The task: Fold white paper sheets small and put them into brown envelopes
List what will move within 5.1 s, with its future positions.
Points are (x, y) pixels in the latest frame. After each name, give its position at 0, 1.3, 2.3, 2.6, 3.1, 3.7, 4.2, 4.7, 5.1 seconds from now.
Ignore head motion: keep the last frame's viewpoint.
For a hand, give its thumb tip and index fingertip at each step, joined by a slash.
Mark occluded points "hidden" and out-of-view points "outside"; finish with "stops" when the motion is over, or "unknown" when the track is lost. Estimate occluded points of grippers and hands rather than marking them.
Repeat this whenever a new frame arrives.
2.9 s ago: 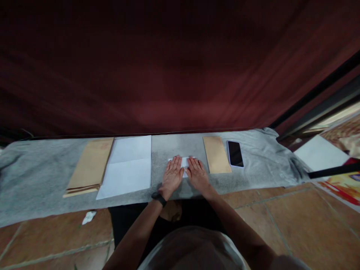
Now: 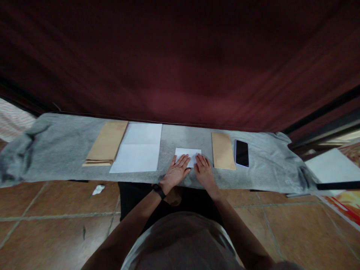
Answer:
folded white paper sheet: (188, 158) (188, 157) (190, 159) (189, 158) (195, 150) (194, 149) (188, 153) stops
left hand: (189, 169)/(191, 159) (187, 167)/(190, 160) (179, 156)/(171, 143) (175, 145)/(174, 145) (189, 152)/(188, 148) (188, 155)/(186, 148) (172, 157)/(174, 149) (170, 158)/(168, 151) (176, 161)/(177, 151)
right hand: (196, 166)/(195, 157) (199, 166)/(198, 160) (205, 157)/(200, 154) (204, 155)/(199, 152) (196, 165)/(190, 161) (203, 164)/(207, 150) (205, 167)/(198, 159) (208, 170)/(200, 162) (183, 170)/(182, 161)

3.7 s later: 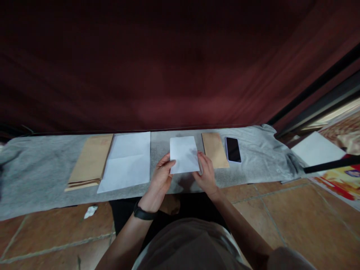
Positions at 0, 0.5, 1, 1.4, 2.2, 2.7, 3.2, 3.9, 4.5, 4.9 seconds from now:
folded white paper sheet: (184, 154) (180, 159) (179, 161) stops
left hand: (178, 162)/(175, 155) (164, 165)/(164, 157) (162, 167)/(159, 159) (168, 169)/(169, 159) (181, 160)/(182, 151) (180, 172)/(182, 163) (180, 175)/(181, 166) (180, 182)/(181, 172) (164, 171)/(161, 163) (161, 169)/(156, 161)
right hand: (195, 169)/(196, 154) (199, 170)/(190, 163) (202, 172)/(194, 166) (177, 177)/(175, 167) (180, 185)/(176, 175) (188, 174)/(182, 169) (178, 165)/(173, 161) (177, 170)/(175, 160) (189, 169)/(190, 158) (190, 169)/(190, 158)

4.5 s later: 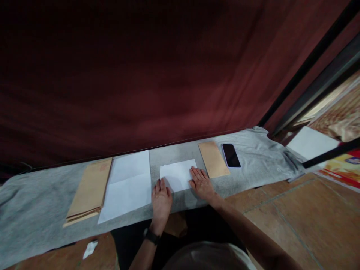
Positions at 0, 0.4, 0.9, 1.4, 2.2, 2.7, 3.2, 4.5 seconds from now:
left hand: (166, 188)/(163, 180) (163, 187)/(158, 178) (168, 185)/(166, 175) (179, 178)/(178, 168) (172, 175)/(167, 167) (183, 179)/(181, 170) (176, 185)/(175, 174) (178, 193)/(179, 183)
right hand: (191, 182)/(191, 171) (192, 182)/(191, 171) (180, 198)/(178, 186) (186, 192)/(183, 182) (186, 172)/(188, 162) (187, 172)/(189, 162) (179, 190)/(178, 179) (178, 180)/(176, 173)

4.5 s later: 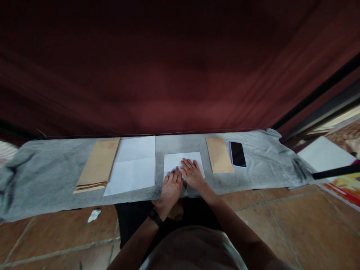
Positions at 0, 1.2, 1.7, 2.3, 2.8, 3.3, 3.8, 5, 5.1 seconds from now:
left hand: (180, 180)/(181, 172) (177, 164)/(172, 155) (188, 175)/(186, 164) (187, 176)/(187, 165) (184, 181)/(185, 170) (182, 182)/(184, 170) (181, 181)/(177, 169) (187, 179)/(189, 169) (186, 180)/(188, 169)
right hand: (182, 169)/(180, 162) (192, 161)/(194, 152) (192, 162)/(195, 153) (189, 174)/(188, 163) (194, 173)/(197, 162) (184, 184)/(185, 172) (191, 182)/(193, 170) (192, 181)/(193, 170) (190, 179)/(190, 168)

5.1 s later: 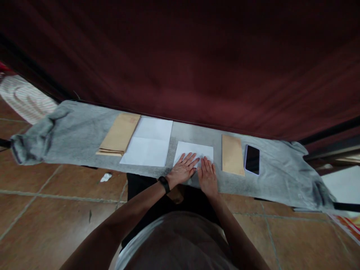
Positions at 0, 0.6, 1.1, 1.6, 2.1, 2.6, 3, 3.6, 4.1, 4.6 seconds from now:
folded white paper sheet: (194, 156) (194, 157) (194, 156) (194, 156) (194, 156) (197, 152) (204, 154) (195, 156) stops
left hand: (194, 170)/(198, 160) (192, 173)/(192, 160) (187, 174)/(187, 161) (187, 174)/(187, 160) (187, 174)/(188, 160) (188, 173)/(187, 159) (189, 153)/(191, 149) (192, 156)/(193, 149) (186, 152)/(186, 151) (183, 153)/(181, 145)
right hand: (198, 170)/(200, 160) (200, 169)/(203, 159) (191, 166)/(191, 157) (198, 150)/(200, 143) (209, 160)/(214, 155) (214, 154)/(212, 157) (199, 157)/(197, 151) (219, 161)/(215, 157) (213, 162)/(211, 165) (212, 161)/(215, 153)

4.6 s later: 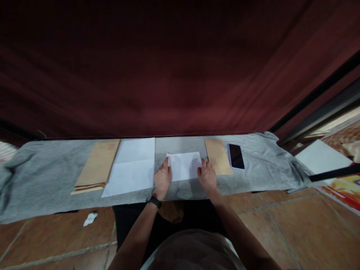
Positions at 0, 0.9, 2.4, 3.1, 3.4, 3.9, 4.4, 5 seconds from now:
left hand: (170, 168)/(167, 160) (185, 181)/(180, 168) (179, 168)/(176, 158) (179, 172)/(176, 161) (178, 176)/(176, 164) (179, 176)/(178, 166) (186, 187)/(186, 174) (182, 192)/(181, 177)
right hand: (200, 168)/(202, 160) (191, 175)/(189, 164) (188, 163)/(190, 155) (188, 164)/(191, 155) (185, 169)/(186, 159) (188, 185)/(189, 173) (191, 185)/(193, 172) (186, 182)/(186, 171)

